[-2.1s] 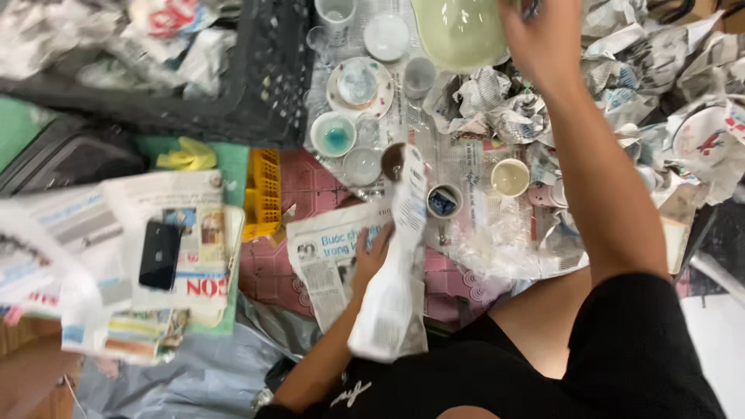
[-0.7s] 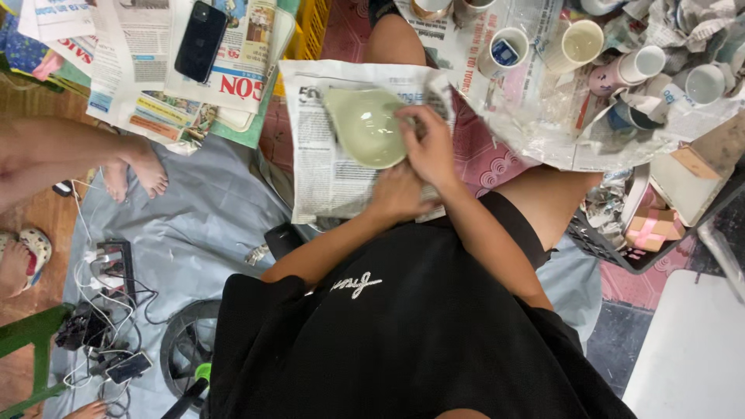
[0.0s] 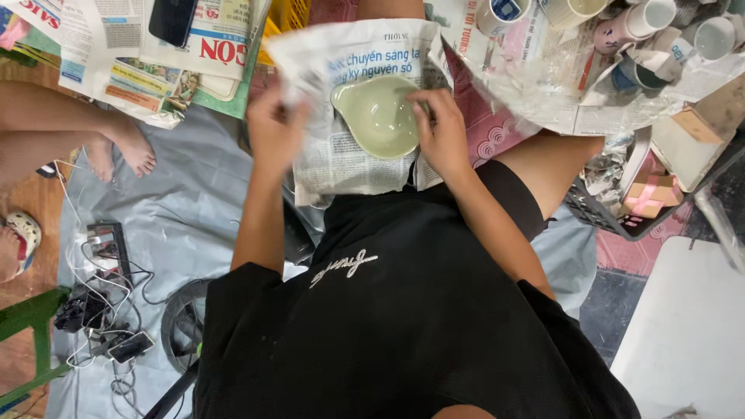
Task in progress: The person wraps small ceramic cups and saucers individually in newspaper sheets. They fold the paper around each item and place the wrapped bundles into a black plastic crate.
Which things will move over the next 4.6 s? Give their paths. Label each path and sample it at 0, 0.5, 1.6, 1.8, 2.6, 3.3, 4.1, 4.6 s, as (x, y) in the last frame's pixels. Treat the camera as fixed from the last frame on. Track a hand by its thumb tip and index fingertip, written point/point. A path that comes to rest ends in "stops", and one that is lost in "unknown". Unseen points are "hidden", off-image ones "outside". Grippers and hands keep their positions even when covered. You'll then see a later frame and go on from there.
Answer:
large newspaper sheet with blue headline: (347, 134) (387, 85) (366, 125) (361, 130) (384, 145) (384, 137) (365, 127) (376, 108)
left hand: (311, 105)/(310, 97) (373, 144)/(373, 118) (321, 153)/(328, 133) (341, 92)/(310, 29) (379, 138)/(381, 96) (371, 133)/(384, 103) (331, 163)/(339, 161) (366, 120)/(372, 113)
right hand: (416, 108)/(412, 99) (442, 97)/(473, 70) (347, 173)/(349, 109) (341, 185)/(350, 119) (432, 159)/(442, 141) (388, 191)/(387, 126) (407, 181)/(382, 129) (398, 166)/(389, 133)

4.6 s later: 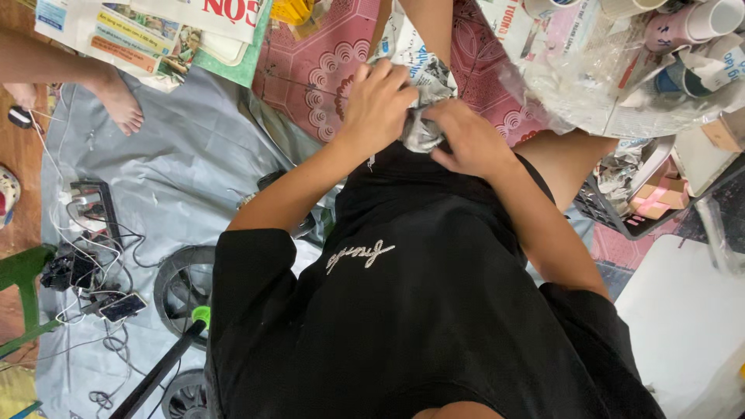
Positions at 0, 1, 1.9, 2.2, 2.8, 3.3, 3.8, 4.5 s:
large newspaper sheet with blue headline: (417, 91) (426, 94) (429, 100) (444, 107) (511, 19) outside outside hidden
left hand: (406, 104)/(414, 97) (408, 99)/(416, 86) (416, 72)/(412, 50) (430, 82)/(428, 78) outside outside outside outside
right hand: (433, 155)/(429, 120) (429, 138)/(423, 122) (455, 149)/(439, 134) (478, 153)/(460, 139) (513, 80)/(496, 47) outside outside outside

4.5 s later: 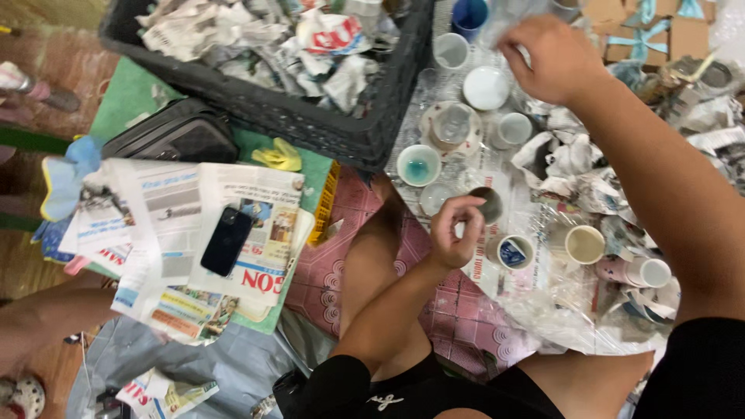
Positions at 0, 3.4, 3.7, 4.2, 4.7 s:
small newspaper sheet with blue headline: hidden (402, 101) (557, 275) (526, 375) (483, 386)
left hand: (478, 216)/(478, 201) (437, 197)/(433, 178) (484, 242)/(487, 236) (526, 416)/(520, 369) (455, 390)/(461, 384)
right hand: (509, 61)/(507, 56) (447, 71)/(473, 69) (555, 286)/(577, 270) (528, 373)/(529, 364) (511, 404)/(517, 372)

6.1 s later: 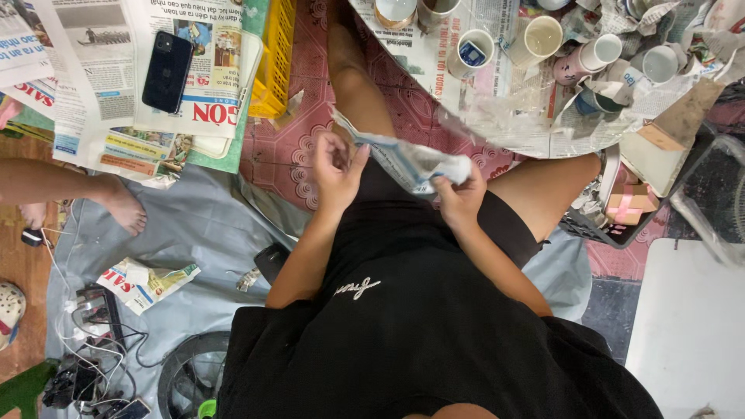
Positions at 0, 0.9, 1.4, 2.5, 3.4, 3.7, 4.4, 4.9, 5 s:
small newspaper sheet with blue headline: (405, 161) (412, 152) (373, 164) (362, 151) (360, 158) (358, 163) (351, 157) (397, 156) (407, 151)
small tan cup with white interior: (393, 10) (393, 10) (393, 10) (393, 10) (400, 13) (399, 43) (387, 156) (387, 162) (384, 164)
left hand: (367, 148)/(348, 148) (355, 151)/(362, 145) (313, 147)/(295, 139) (383, 170)/(374, 137) (404, 175)/(394, 134) (403, 175)/(396, 136) (421, 223)/(419, 203) (338, 173)/(336, 164) (357, 180)/(352, 170)
right hand: (435, 175)/(446, 164) (472, 165)/(476, 145) (427, 176)/(431, 166) (411, 188)/(408, 172) (389, 47)/(390, 40) (390, 75)/(387, 65) (398, 197)/(386, 188) (392, 202)/(394, 195) (392, 203)/(392, 195)

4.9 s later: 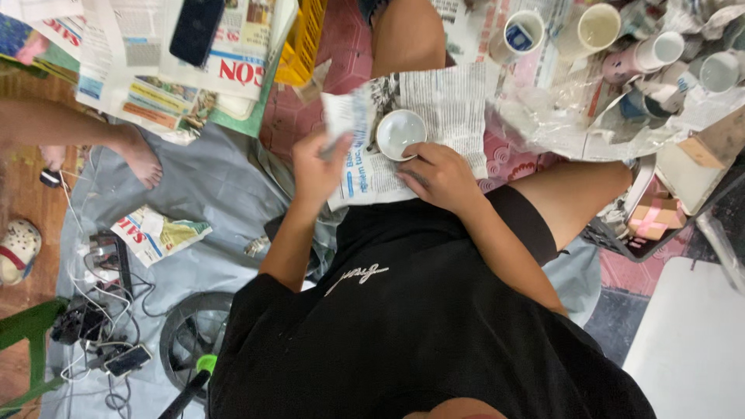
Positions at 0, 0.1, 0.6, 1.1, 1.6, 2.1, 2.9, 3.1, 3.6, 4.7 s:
small newspaper sheet with blue headline: (413, 130) (424, 126) (425, 128) (396, 140) (408, 153) (398, 155) (390, 142) (387, 143) (388, 137) (442, 112)
left hand: (350, 141)/(348, 132) (368, 151)/(364, 140) (394, 165)/(391, 147) (387, 164)/(393, 146) (396, 125)/(410, 113) (395, 132)/(414, 111) (366, 161)/(384, 145) (373, 177)/(385, 148) (384, 154)/(377, 120) (424, 144)/(440, 105)
right hand: (401, 178)/(404, 170) (401, 180)/(403, 171) (450, 111)/(475, 87) (402, 163)/(407, 138) (446, 173)/(453, 136) (405, 195)/(406, 150) (404, 168)/(401, 137) (404, 168)/(399, 143) (396, 173)/(389, 143) (450, 152)/(440, 131)

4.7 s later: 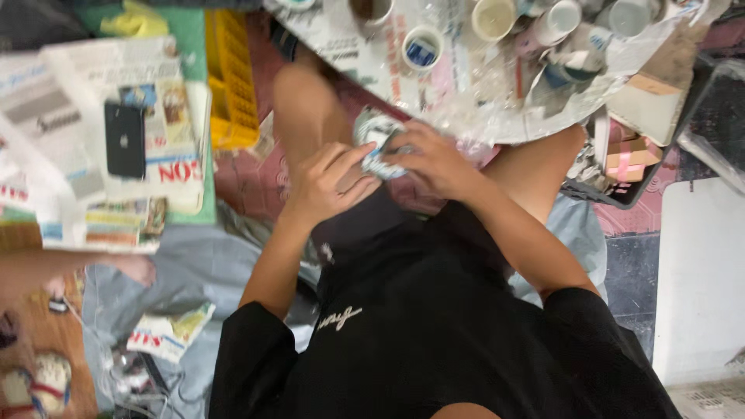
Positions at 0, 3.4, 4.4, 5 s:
small newspaper sheet with blue headline: (380, 143) outside hidden hidden
white cup with blue pattern outside: hidden hidden (433, 20) (397, 92)
right hand: (407, 171)/(386, 159) outside unknown

